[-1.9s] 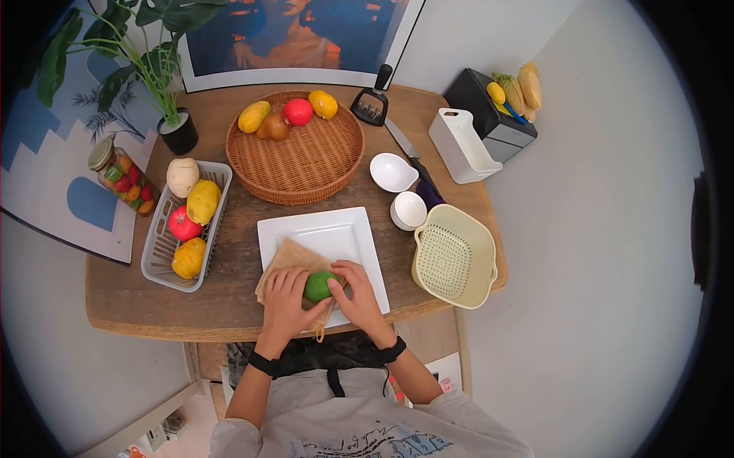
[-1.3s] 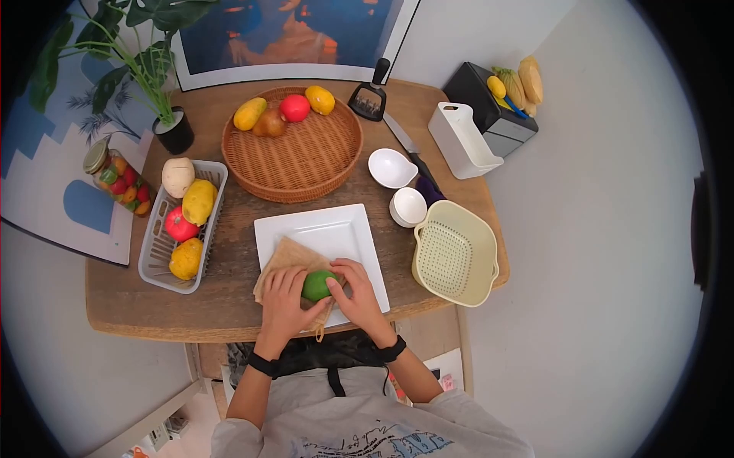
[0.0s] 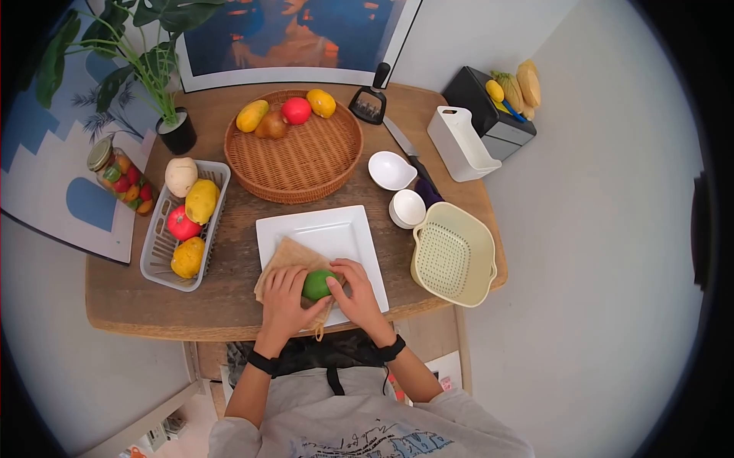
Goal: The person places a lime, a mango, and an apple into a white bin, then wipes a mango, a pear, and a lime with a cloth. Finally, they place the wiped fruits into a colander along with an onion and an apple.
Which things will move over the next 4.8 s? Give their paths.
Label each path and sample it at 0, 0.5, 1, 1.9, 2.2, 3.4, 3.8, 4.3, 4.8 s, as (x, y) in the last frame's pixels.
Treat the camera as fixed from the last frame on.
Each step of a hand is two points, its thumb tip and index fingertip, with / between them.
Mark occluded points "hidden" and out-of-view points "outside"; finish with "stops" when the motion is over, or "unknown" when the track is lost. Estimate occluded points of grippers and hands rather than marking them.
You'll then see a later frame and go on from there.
green lime: (319, 285) (321, 285) (322, 282) (322, 285) (326, 283) (340, 128) stops
yellow-orange mango: (188, 256) (188, 256) (188, 256) (188, 256) (188, 256) (190, 259) (183, 250) (183, 247) (168, 242)
left hand: (326, 297)/(308, 271) (325, 297)/(307, 271) (323, 299)/(307, 269) (324, 301)/(310, 273) (324, 301)/(311, 273) (202, 270)/(190, 248) (190, 268)/(183, 245) (189, 264)/(184, 246) (189, 266)/(165, 237)
right hand: (328, 281)/(332, 271) (327, 283)/(334, 265) (325, 283)/(332, 269) (322, 288)/(329, 268) (319, 293)/(329, 268) (352, 276)/(374, 251) (401, 314)/(420, 296) (374, 324)/(390, 306) (367, 329)/(378, 314)

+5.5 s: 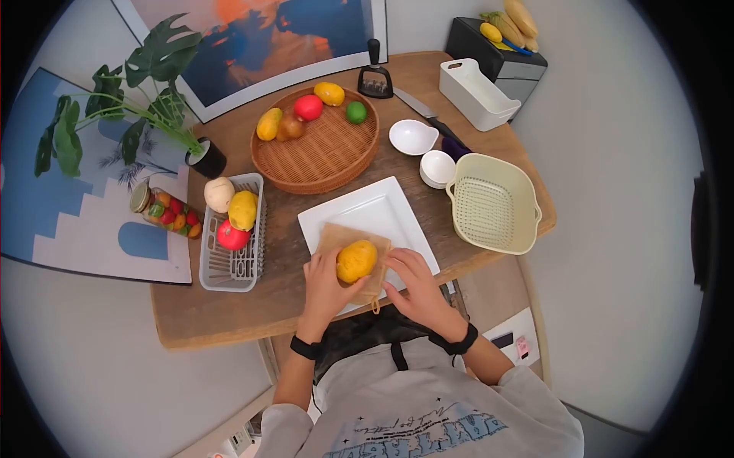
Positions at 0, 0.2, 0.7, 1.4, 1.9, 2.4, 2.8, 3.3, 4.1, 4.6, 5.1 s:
right hand: (385, 287)/(384, 261) (365, 280)/(362, 251) (359, 282)/(360, 245) (363, 275)/(369, 245) (365, 271)/(370, 245) (365, 274)/(370, 245) (365, 273)/(371, 246) (368, 269)/(373, 248) (367, 269)/(373, 247) (366, 271)/(370, 247) (365, 276)/(370, 249)

